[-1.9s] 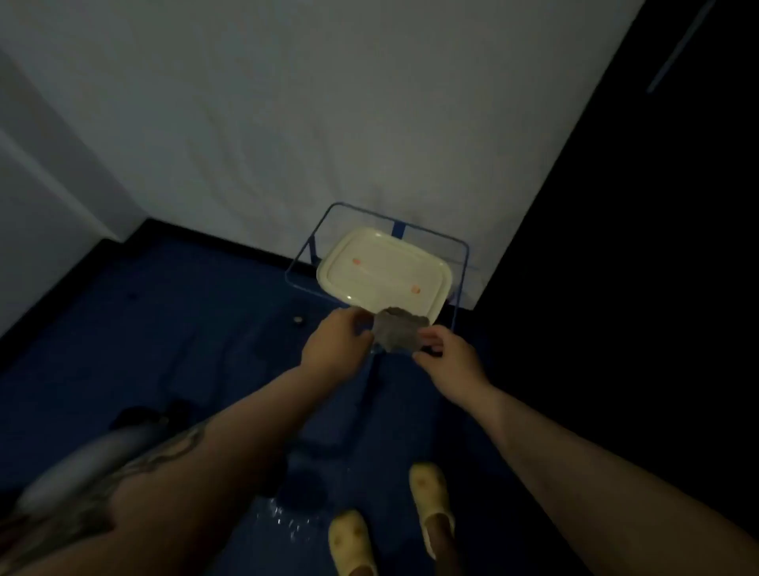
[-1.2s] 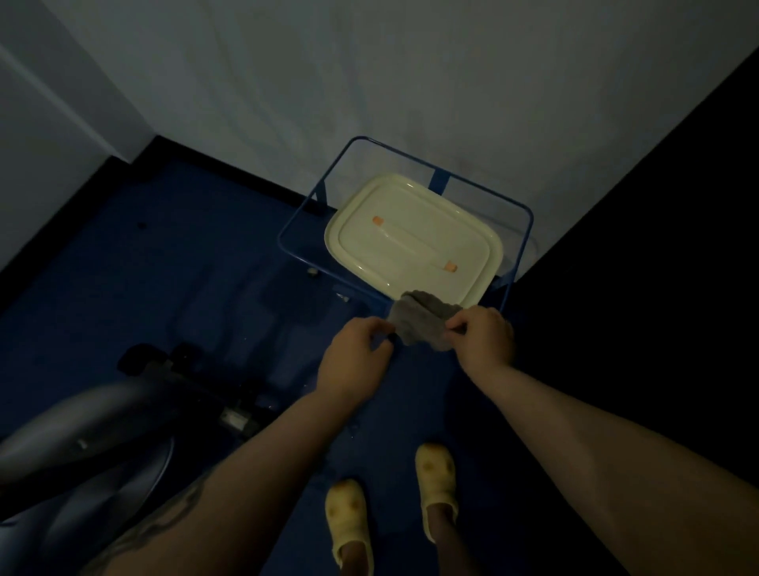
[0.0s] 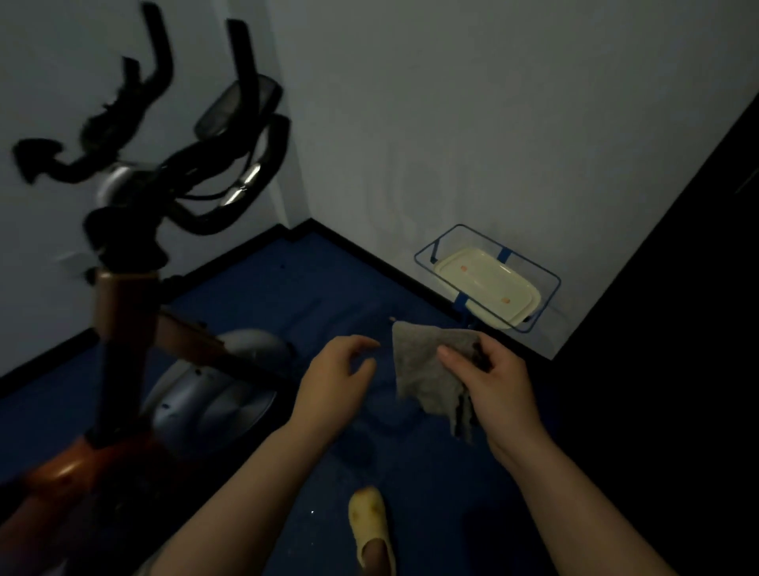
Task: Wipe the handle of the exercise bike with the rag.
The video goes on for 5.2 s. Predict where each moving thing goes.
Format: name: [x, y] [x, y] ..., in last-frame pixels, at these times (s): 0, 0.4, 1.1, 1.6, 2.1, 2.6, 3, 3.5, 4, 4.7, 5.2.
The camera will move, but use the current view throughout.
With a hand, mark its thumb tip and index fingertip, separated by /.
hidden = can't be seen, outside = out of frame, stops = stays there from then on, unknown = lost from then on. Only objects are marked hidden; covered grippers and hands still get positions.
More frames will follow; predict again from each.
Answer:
grey rag: [434, 372] [229, 558] outside outside outside outside outside outside outside outside [28, 171]
left hand: [369, 359]/[379, 343] [139, 516]/[158, 484] outside outside outside outside outside outside outside [19, 140]/[13, 130] [32, 141]/[52, 134]
right hand: [440, 348]/[438, 339] [233, 515]/[229, 503] outside outside outside outside outside outside outside outside [30, 166]/[37, 160]

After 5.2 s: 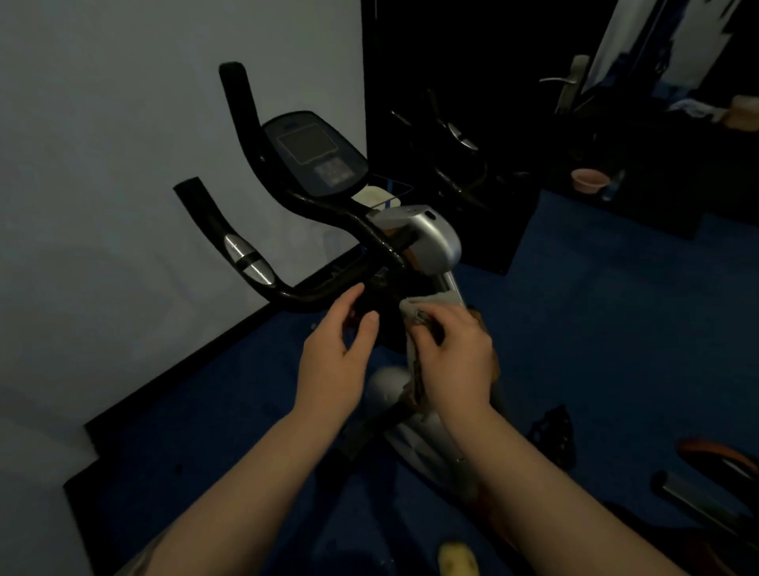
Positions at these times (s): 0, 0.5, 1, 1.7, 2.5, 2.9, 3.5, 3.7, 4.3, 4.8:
grey rag: [416, 335] [399, 336] [395, 354] [388, 337] [403, 313] [418, 306] [411, 296] [400, 298] [415, 298] [405, 291]
left hand: [373, 314]/[367, 283] [364, 314]/[358, 288] [370, 322]/[356, 294] [352, 310]/[357, 288] [360, 309]/[355, 286] [367, 306]/[364, 282] [373, 306]/[374, 283] stops
right hand: [414, 323]/[411, 305] [399, 315]/[386, 300] [390, 326]/[372, 305] [385, 316]/[358, 292] [414, 290]/[399, 264] [423, 298]/[406, 277] [391, 277]/[372, 271] [374, 274]/[354, 271] [393, 278]/[375, 275] [391, 272]/[377, 261]

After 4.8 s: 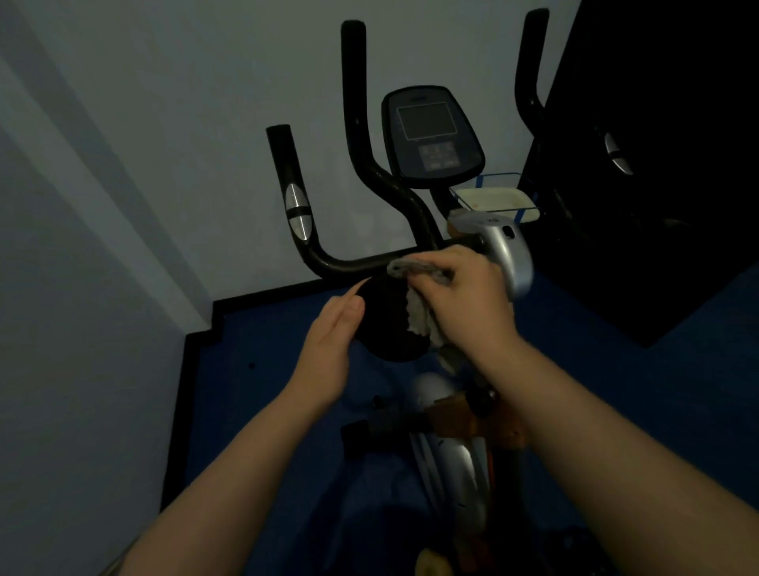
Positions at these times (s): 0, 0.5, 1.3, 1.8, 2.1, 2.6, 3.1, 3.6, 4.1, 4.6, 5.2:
grey rag: [419, 299] [402, 286] [417, 304] [424, 313] [416, 304] [375, 305] [412, 329] [441, 282] [441, 310] [381, 337] [384, 345]
left hand: [362, 297]/[383, 278] [362, 301]/[380, 279] [361, 298]/[382, 282] [366, 297]/[383, 278] [363, 301]/[382, 279] [353, 307]/[381, 298] [357, 291]/[380, 281] [383, 271]/[407, 266] [367, 266]/[395, 267] [364, 270]/[391, 281] [366, 272]/[394, 280]
right hand: [411, 274]/[402, 257] [402, 272]/[404, 245] [422, 288]/[411, 268] [422, 278]/[419, 259] [431, 316]/[418, 290] [373, 293]/[371, 278] [412, 319]/[403, 295] [438, 265]/[434, 253] [441, 293]/[435, 271] [382, 305]/[379, 267] [396, 335]/[381, 308]

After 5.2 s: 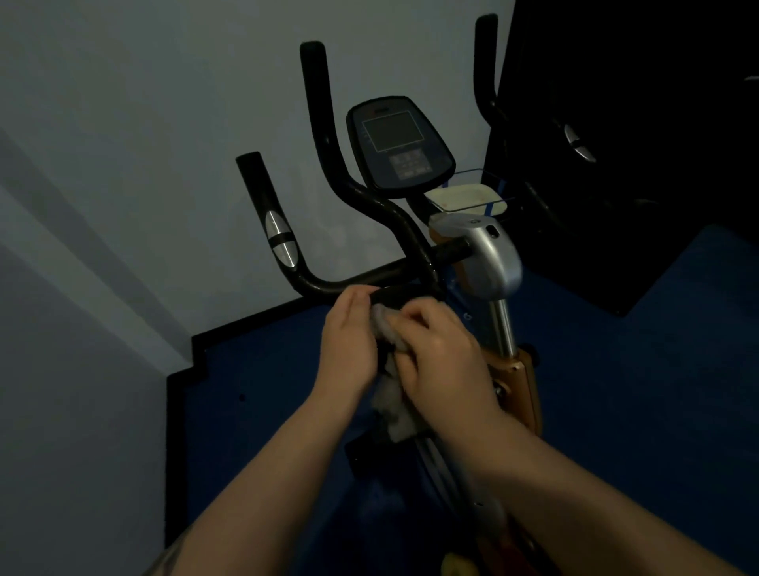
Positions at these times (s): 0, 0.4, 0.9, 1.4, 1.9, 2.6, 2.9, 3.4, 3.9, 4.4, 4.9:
grey rag: [391, 362] [393, 352] [421, 321] [447, 326] [429, 281] [422, 265] [421, 264] [419, 255] [435, 285] [424, 260] [406, 250]
left hand: [361, 291]/[392, 295] [361, 295]/[390, 295] [361, 296]/[391, 290] [394, 280]/[402, 276] [392, 281]/[400, 275] [398, 257]/[408, 263] [404, 268]/[405, 292] [397, 269]/[400, 296] stops
right hand: [402, 351]/[383, 326] [406, 337]/[391, 305] [420, 317]/[416, 276] [447, 304]/[438, 286] [439, 287]/[425, 268] [425, 254]/[412, 234] [422, 267]/[406, 246] [423, 255]/[414, 233] [435, 299]/[425, 274] [421, 249]/[412, 232] [408, 240]/[397, 219]

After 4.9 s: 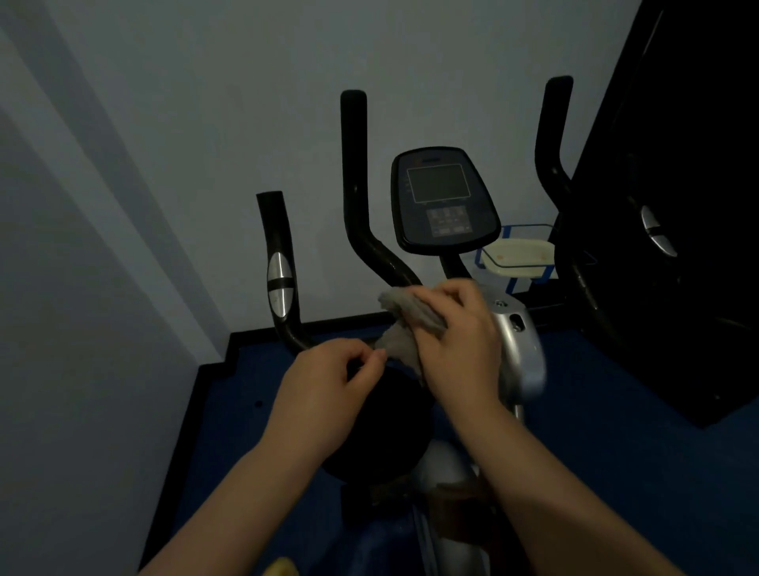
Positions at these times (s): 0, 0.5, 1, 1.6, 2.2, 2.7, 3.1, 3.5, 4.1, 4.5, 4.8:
grey rag: [407, 324] [416, 346] [409, 322] [397, 300] [362, 243] [368, 248] [362, 243] [352, 198] [346, 193] [344, 192] [340, 192]
left hand: [384, 350]/[383, 377] [384, 350]/[384, 377] [386, 348]/[381, 378] [341, 245]/[330, 271] [335, 253]/[326, 270] [333, 253]/[325, 268] [331, 255]/[324, 268] [299, 132]/[297, 162] [312, 162]/[297, 193] [300, 166]/[289, 196] [296, 168]/[289, 198]
right hand: [412, 314]/[404, 289] [415, 348]/[409, 324] [412, 307]/[403, 288] [402, 293]/[392, 272] [357, 222]/[356, 217] [369, 239]/[365, 230] [359, 230]/[360, 225] [353, 182]/[355, 178] [350, 182]/[348, 178] [348, 182]/[354, 179] [343, 177]/[355, 179]

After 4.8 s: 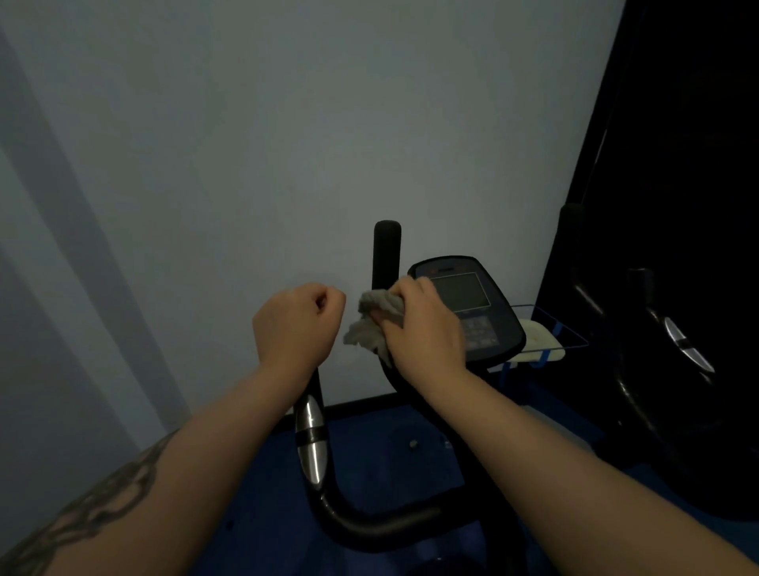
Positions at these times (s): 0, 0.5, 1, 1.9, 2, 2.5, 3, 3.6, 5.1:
grey rag: [374, 321] [391, 336] [396, 272] [371, 310] [374, 282] [375, 258] [400, 288] [385, 289] [470, 474]
left hand: [323, 293]/[318, 327] [319, 293]/[312, 325] [321, 296]/[314, 326] [321, 295]/[314, 326] [321, 295]/[314, 326] [321, 293]/[314, 325] [321, 295]/[315, 324] [320, 293]/[314, 326] [385, 411]/[398, 444]
right hand: [377, 304]/[390, 306] [392, 325]/[406, 331] [403, 260]/[411, 259] [374, 307]/[366, 292] [379, 275]/[368, 257] [383, 259]/[375, 244] [407, 263]/[406, 259] [381, 282]/[392, 273] [467, 461]/[464, 457]

